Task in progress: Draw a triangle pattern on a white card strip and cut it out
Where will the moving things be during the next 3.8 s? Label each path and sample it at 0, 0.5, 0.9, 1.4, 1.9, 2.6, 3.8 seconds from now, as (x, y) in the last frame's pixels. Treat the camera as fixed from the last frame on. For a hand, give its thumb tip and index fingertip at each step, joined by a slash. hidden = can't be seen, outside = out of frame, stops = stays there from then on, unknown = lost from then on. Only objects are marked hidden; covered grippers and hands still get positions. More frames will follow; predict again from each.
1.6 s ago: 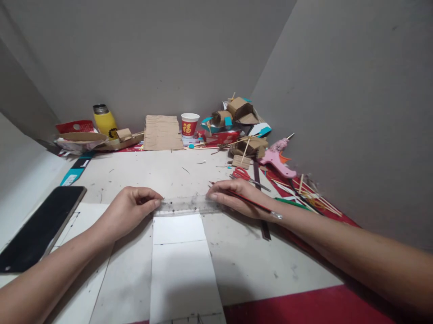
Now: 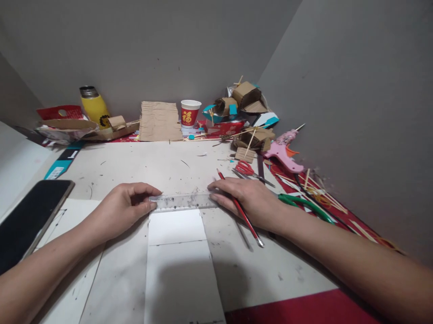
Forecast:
red pencil: (239, 208) (239, 210) (272, 211) (225, 218) (228, 222) (225, 222) (224, 223)
right hand: (213, 196)/(209, 194) (212, 200)/(211, 193) (237, 191)/(220, 177) (184, 206)/(174, 215) (186, 217)/(183, 219) stops

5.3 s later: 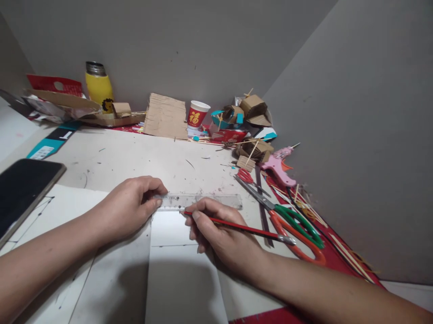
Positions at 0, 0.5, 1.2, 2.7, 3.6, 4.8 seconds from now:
clear plastic ruler: (198, 202) (201, 200) (196, 194) (208, 201) (205, 205) (208, 201)
red pencil: (235, 226) (289, 223) (252, 209) (250, 194) (252, 195) (246, 202)
left hand: (161, 200)/(167, 201) (164, 194)/(165, 199) (161, 178)/(162, 180) (174, 221)/(178, 217) (173, 222)/(188, 208) (174, 222)/(187, 214)
right hand: (191, 214)/(185, 218) (234, 178)/(212, 182) (216, 186)/(219, 198) (221, 191)/(229, 199) (224, 200)/(221, 195) (230, 206)/(224, 196)

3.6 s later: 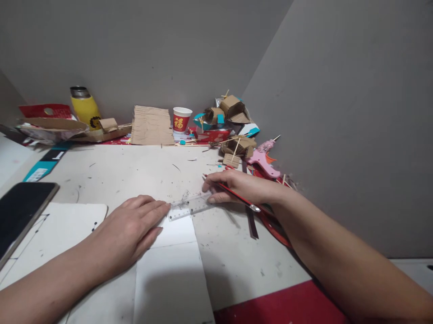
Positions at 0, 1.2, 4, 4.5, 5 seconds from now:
clear plastic ruler: (189, 207) (192, 203) (203, 207) (202, 205) (195, 198)
red pencil: (231, 193) (228, 200) hidden (241, 220) (233, 215)
left hand: (160, 226)/(173, 211) (160, 226)/(172, 217) (157, 229)/(169, 210) (154, 228)/(168, 208) (157, 219)/(160, 190)

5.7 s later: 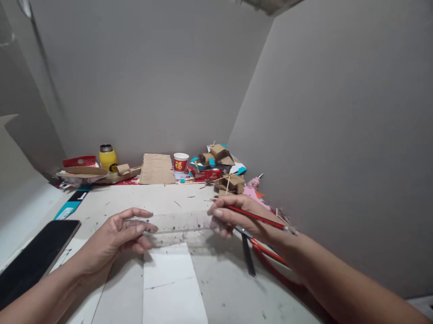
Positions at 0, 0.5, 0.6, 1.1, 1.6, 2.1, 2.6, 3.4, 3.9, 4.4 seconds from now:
clear plastic ruler: (183, 222) (176, 228) (177, 230) (150, 240) (149, 245) (145, 244) (142, 243) stops
red pencil: (252, 216) (243, 223) (244, 226) (230, 246) (228, 235) (205, 254) (207, 270) (207, 269) (208, 271) (255, 264)
left hand: (150, 223)/(150, 215) (147, 217)/(146, 219) (148, 217)/(145, 221) (170, 244)/(177, 227) (166, 234)/(171, 232) (171, 235)/(176, 233) (166, 233)/(171, 231) (167, 233)/(172, 231) (167, 235)/(172, 231) (165, 236)/(173, 233)
right hand: (212, 209)/(210, 214) (206, 219)/(210, 230) (205, 222)/(213, 233) (191, 232)/(198, 244) (196, 221)/(200, 232) (203, 281)/(203, 291) (205, 302)/(199, 301) (203, 291)/(199, 301) (203, 299)/(199, 303) (205, 242)/(189, 246)

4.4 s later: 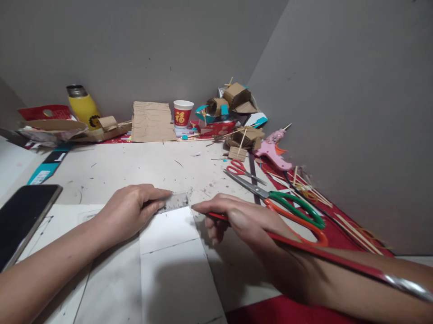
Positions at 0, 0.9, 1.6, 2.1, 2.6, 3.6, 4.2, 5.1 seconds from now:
clear plastic ruler: (134, 211) (135, 212) (136, 212) (136, 211) (136, 212) (136, 212) (136, 212) (119, 213)
red pencil: (298, 245) (225, 212) (223, 211) (223, 210) (223, 210) (224, 207) (224, 211) (245, 224)
left hand: (162, 202)/(171, 197) (161, 203)/(172, 198) (161, 203)/(173, 199) (160, 203)/(172, 198) (160, 203)/(172, 199) (160, 204)/(172, 200) (160, 203)/(171, 198) (155, 200)/(162, 195)
right hand: (215, 212)/(192, 216) (182, 213)/(184, 217) (181, 212)/(184, 218) (181, 212)/(184, 216) (182, 214)/(184, 219) (182, 213)/(184, 215) (185, 215)/(185, 216) (200, 199)/(188, 200)

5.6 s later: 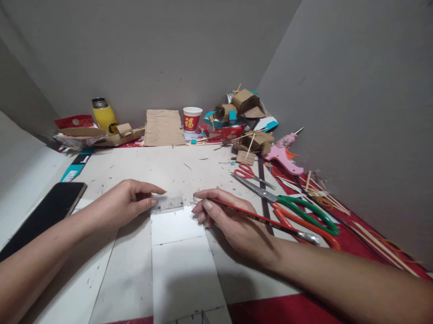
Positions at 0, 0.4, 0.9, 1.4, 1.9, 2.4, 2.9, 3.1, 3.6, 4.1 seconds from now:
clear plastic ruler: (131, 209) (128, 207) (130, 208) (130, 205) (129, 204) (129, 205) (129, 206) (130, 206) (125, 206) (122, 206)
red pencil: (254, 217) (248, 221) (247, 230) (217, 249) (213, 271) (214, 273) (213, 272) (210, 273) stops
left hand: (160, 201)/(166, 196) (157, 199)/(163, 198) (158, 201)/(162, 199) (157, 202)/(161, 201) (153, 203)/(161, 199) (154, 204)/(162, 200) (153, 205)/(161, 200) (153, 205)/(161, 200) (150, 206)/(159, 205) (149, 210)/(158, 206)
right hand: (202, 201)/(193, 198) (200, 203)/(190, 202) (198, 210)/(187, 208) (192, 239)/(177, 234) (186, 272)/(168, 264) (186, 266)/(166, 262) (187, 271)/(167, 262) (189, 283)/(166, 263) (187, 276)/(165, 263) (189, 275)/(165, 264)

